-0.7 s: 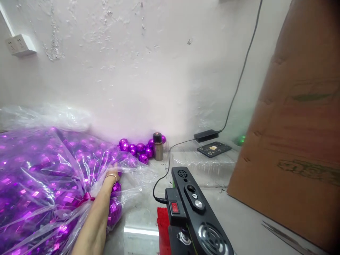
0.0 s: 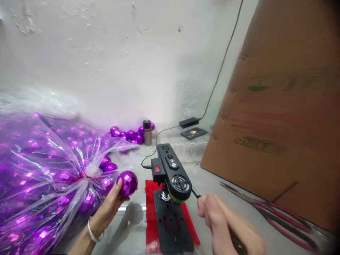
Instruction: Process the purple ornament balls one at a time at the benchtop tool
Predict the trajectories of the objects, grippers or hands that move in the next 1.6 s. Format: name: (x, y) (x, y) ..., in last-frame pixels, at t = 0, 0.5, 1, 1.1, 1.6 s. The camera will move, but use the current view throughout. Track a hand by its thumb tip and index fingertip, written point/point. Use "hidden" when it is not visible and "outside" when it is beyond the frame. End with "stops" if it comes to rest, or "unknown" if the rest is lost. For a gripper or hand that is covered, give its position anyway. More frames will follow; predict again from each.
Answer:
purple faceted ornament ball: (127, 183) (158, 215) (171, 220) stops
left hand: (123, 178)/(130, 178) (163, 220)/(150, 200) (178, 232)/(162, 201) (178, 232)/(162, 201) (179, 235)/(166, 200)

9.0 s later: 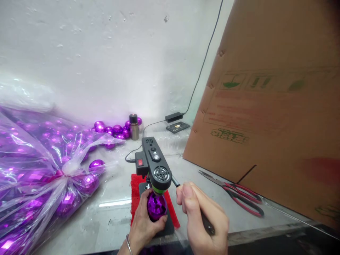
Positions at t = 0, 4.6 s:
left hand: (163, 217)/(152, 189) (113, 187)/(116, 186)

